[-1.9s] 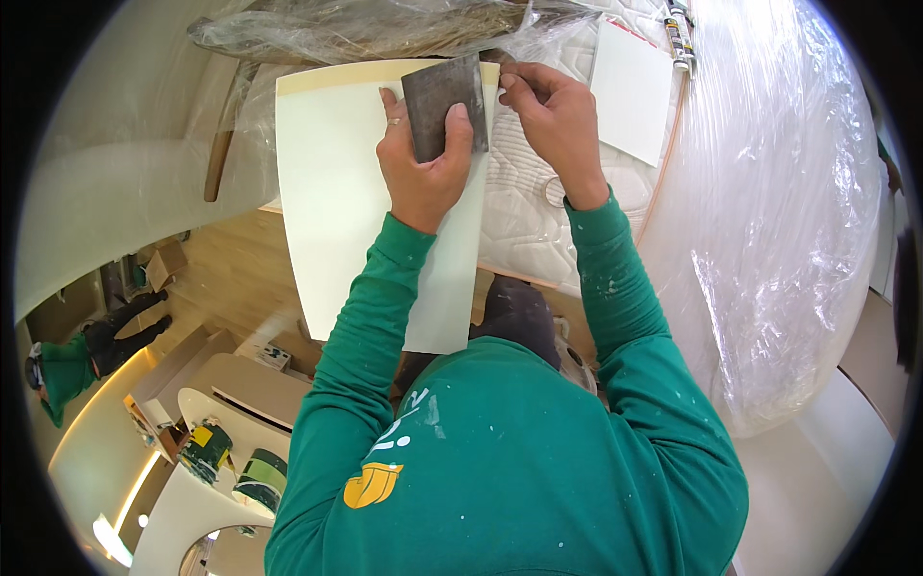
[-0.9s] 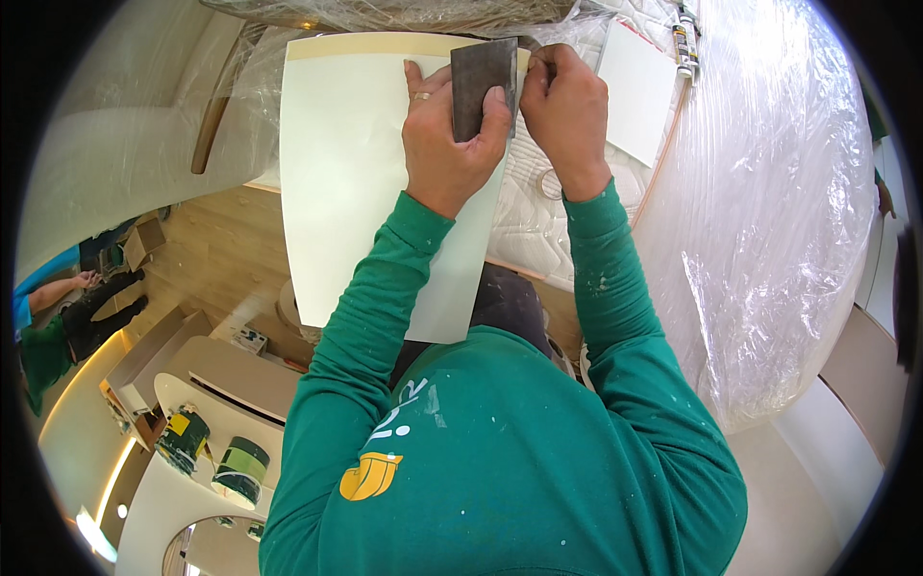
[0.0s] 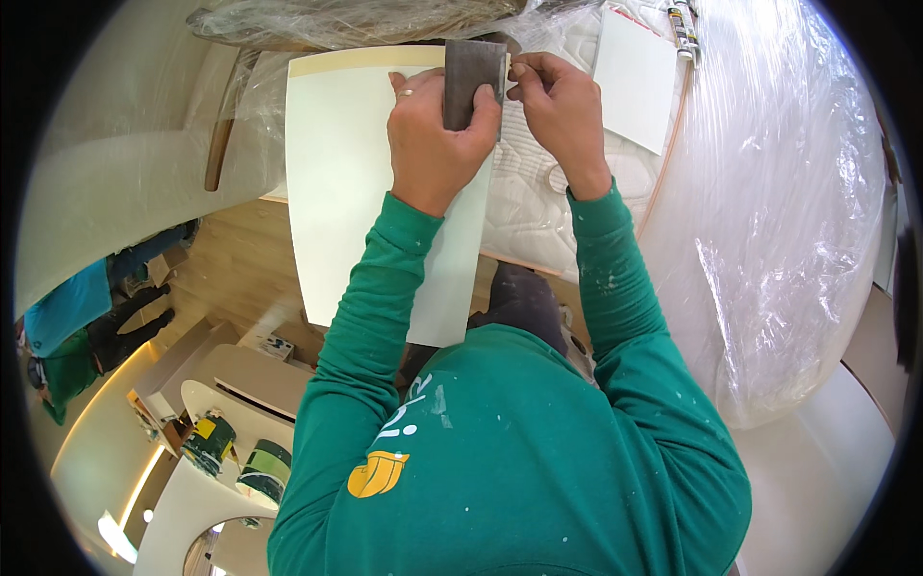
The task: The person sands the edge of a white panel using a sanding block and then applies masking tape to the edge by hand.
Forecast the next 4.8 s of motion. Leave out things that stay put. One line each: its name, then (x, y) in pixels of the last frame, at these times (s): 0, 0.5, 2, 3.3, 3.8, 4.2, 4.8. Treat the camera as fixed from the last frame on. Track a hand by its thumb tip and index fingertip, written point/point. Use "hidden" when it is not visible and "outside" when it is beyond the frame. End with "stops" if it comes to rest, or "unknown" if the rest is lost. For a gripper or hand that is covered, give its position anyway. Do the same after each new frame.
large white panel with taped edge: (392, 192) (388, 190) (391, 190) (381, 195) (429, 192) (406, 197) (546, 180)
gray rectangular metal scraper: (475, 85) (478, 84) (481, 80) (500, 86) (463, 69) (283, 349) (323, 221)
left hand: (487, 93)/(479, 94) (494, 92)/(480, 83) (493, 93)/(485, 93) (496, 101)/(481, 90) (459, 111)/(459, 122) (263, 366)/(272, 358) (285, 236)/(298, 217)
right hand: (523, 67)/(515, 64) (519, 67)/(516, 68) (513, 62)/(519, 58) (545, 105)/(518, 100) (524, 195)/(504, 172) (477, 236)/(467, 211) (583, 266)/(578, 228)

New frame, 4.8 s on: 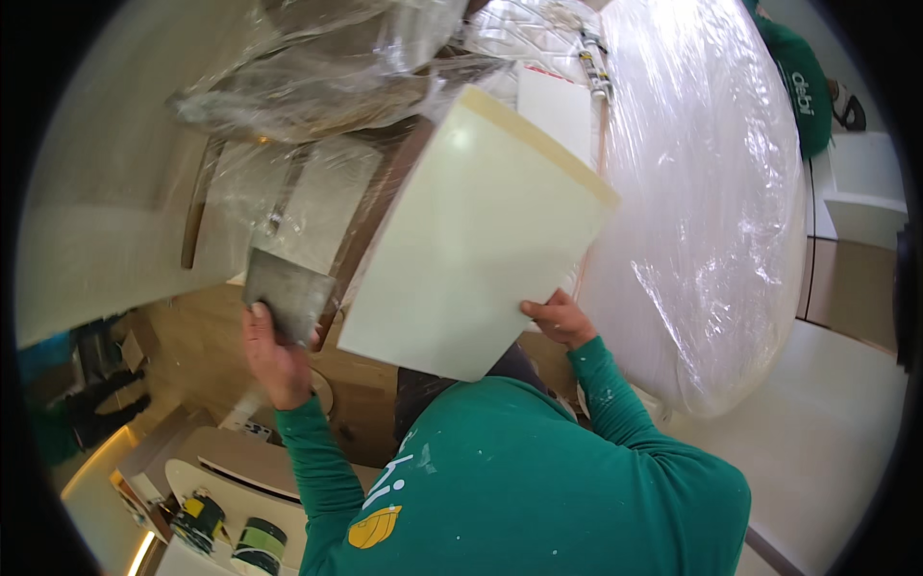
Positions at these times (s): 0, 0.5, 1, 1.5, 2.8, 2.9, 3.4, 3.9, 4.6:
large white panel with taped edge: (476, 238) (548, 272) (551, 276) (548, 266) (369, 292) (368, 300) (375, 283) (374, 267) (376, 274)
gray rectangular metal scraper: (287, 295) (466, 182) (494, 161) (516, 161) (516, 161) (516, 161) (516, 161) (518, 163) (537, 130)
left hand: (256, 308)/(266, 292) (463, 185)/(463, 183) (484, 151)/(472, 153) (597, 202)/(595, 193) (369, 188)/(318, 214) (385, 196)/(332, 210) (378, 195)/(334, 201) (400, 200)/(353, 190) (411, 191)/(361, 185)
right hand: (521, 306)/(512, 275) (572, 312)/(567, 301) (579, 312)/(570, 303) (568, 313)/(556, 298) (426, 327)/(409, 306) (420, 333)/(404, 315) (482, 200)/(488, 183) (522, 174)/(545, 175) (538, 157)/(529, 149)

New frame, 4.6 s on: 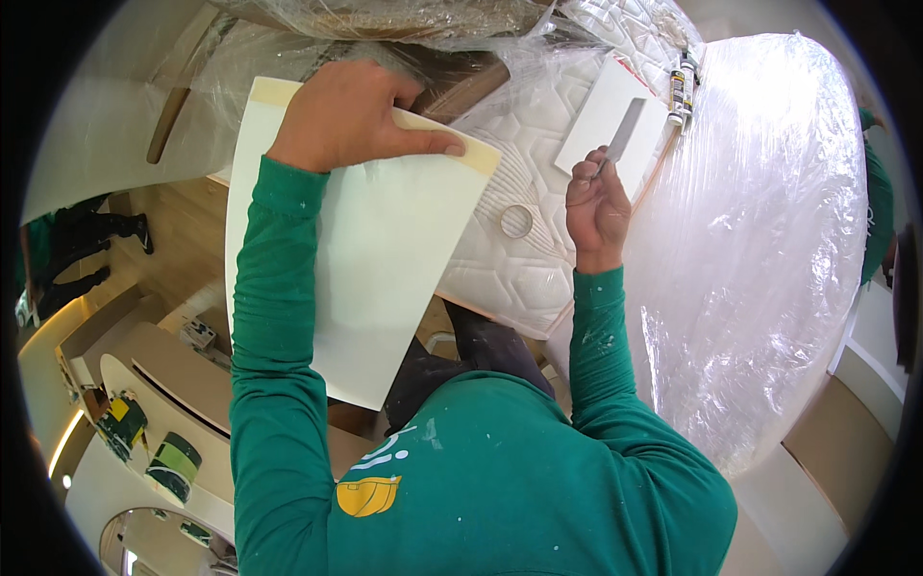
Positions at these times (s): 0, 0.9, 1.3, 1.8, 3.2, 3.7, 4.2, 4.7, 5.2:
gray rectangular metal scraper: (622, 135) (554, 96) (555, 97) (543, 94) (529, 99) (586, 159) (588, 166) stops
left hand: (443, 146)/(381, 115) (437, 143)/(384, 108) (435, 144)/(384, 107) (438, 145)/(389, 100) (438, 145)/(394, 96) (437, 146)/(386, 114) (444, 147)/(385, 114) stops
right hand: (607, 165)/(601, 151) (524, 136)/(549, 107) (524, 135)/(551, 105) (524, 132)/(544, 95) (525, 130)/(530, 117) (578, 166)/(580, 163) (524, 189)/(521, 179) (506, 170)/(512, 154) (507, 159)/(510, 153)

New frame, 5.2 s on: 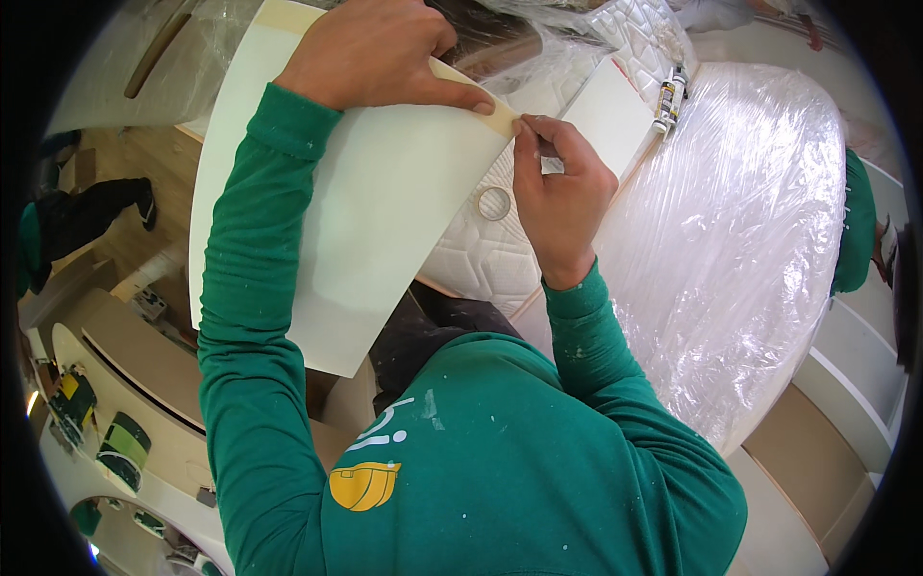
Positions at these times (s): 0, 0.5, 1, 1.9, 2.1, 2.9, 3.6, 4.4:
large white panel with taped edge: (339, 194) (337, 197) (335, 196) (343, 201) (341, 207) (327, 212) (318, 209) (376, 167)
left hand: (478, 103)/(397, 64) (480, 103)/(402, 64) (481, 106)/(406, 66) (471, 111)/(419, 60) (468, 109)/(420, 60) (462, 101)/(403, 68) (453, 95)/(402, 61) (416, 120)/(372, 69)
right hand: (525, 130)/(529, 124) (526, 127)/(530, 123) (559, 112)/(547, 112) (549, 123)/(519, 115) (534, 119)/(511, 113) (484, 111)/(479, 101) (478, 114)/(486, 88) (553, 131)/(557, 122)

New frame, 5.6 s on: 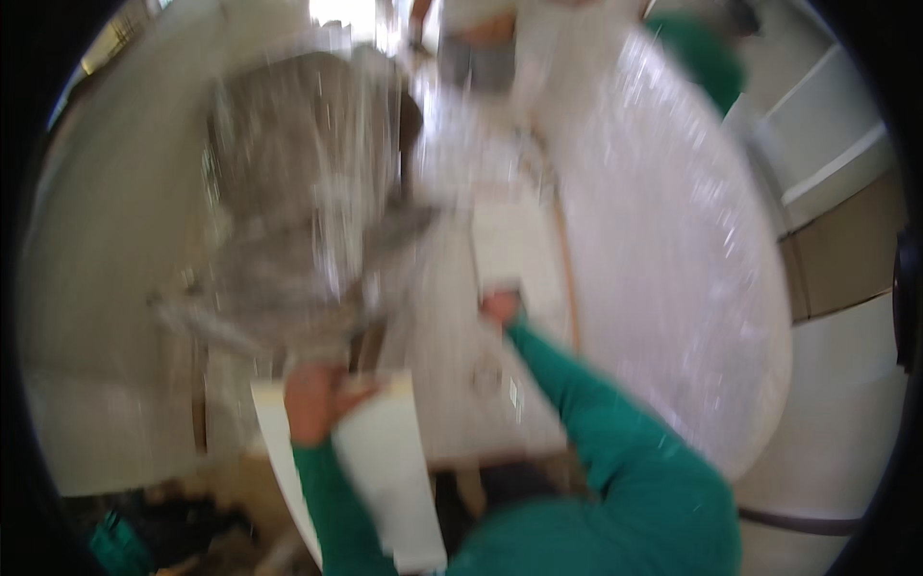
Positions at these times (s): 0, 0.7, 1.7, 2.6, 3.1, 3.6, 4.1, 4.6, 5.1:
small utility blade: hidden (490, 493) (386, 376) (371, 369) stops
left hand: (379, 388)/(338, 383) (397, 385)/(355, 381) (348, 369)/(318, 390) (349, 366)/(329, 370) stops
right hand: (482, 305)/(485, 306) (490, 492)/(497, 499) (395, 380)/(399, 372) (378, 367)/(385, 366) stops

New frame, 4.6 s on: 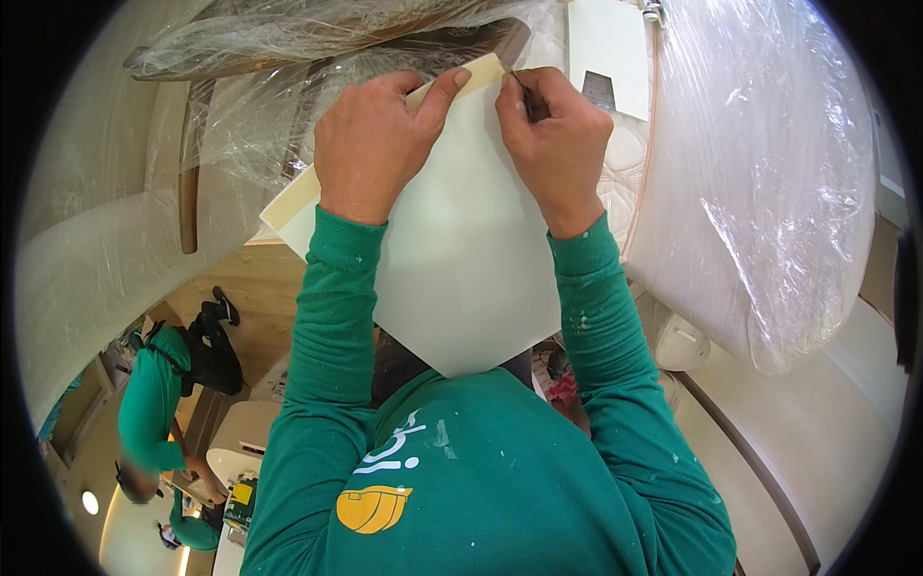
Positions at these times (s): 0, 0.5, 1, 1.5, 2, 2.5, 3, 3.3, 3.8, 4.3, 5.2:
large white panel with taped edge: (440, 223) (440, 223) (440, 222) (441, 221) (440, 221) (440, 221) (440, 221) (441, 220) (441, 221) (467, 230) (427, 252)
small utility blade: (515, 78) (515, 78) (517, 76) (515, 79) (515, 78) (514, 78) (520, 65) (536, 67) (561, 71) (589, 179) hidden
left hand: (467, 78)/(411, 94) (467, 79)/(411, 93) (468, 81)/(412, 93) (470, 81)/(409, 92) (468, 80)/(410, 94) (466, 81)/(410, 94) (467, 81)/(411, 96) (468, 80)/(410, 95) (464, 82)/(408, 96) (436, 83)/(388, 94) (402, 83)/(367, 93)
right hand: (510, 85)/(519, 93) (510, 86)/(519, 95) (515, 88)/(523, 94) (512, 88)/(520, 96) (510, 87)/(520, 95) (509, 87)/(519, 95) (523, 71)/(517, 56) (519, 67)/(510, 62) (553, 70)/(548, 54) (596, 166)/(596, 157) outside

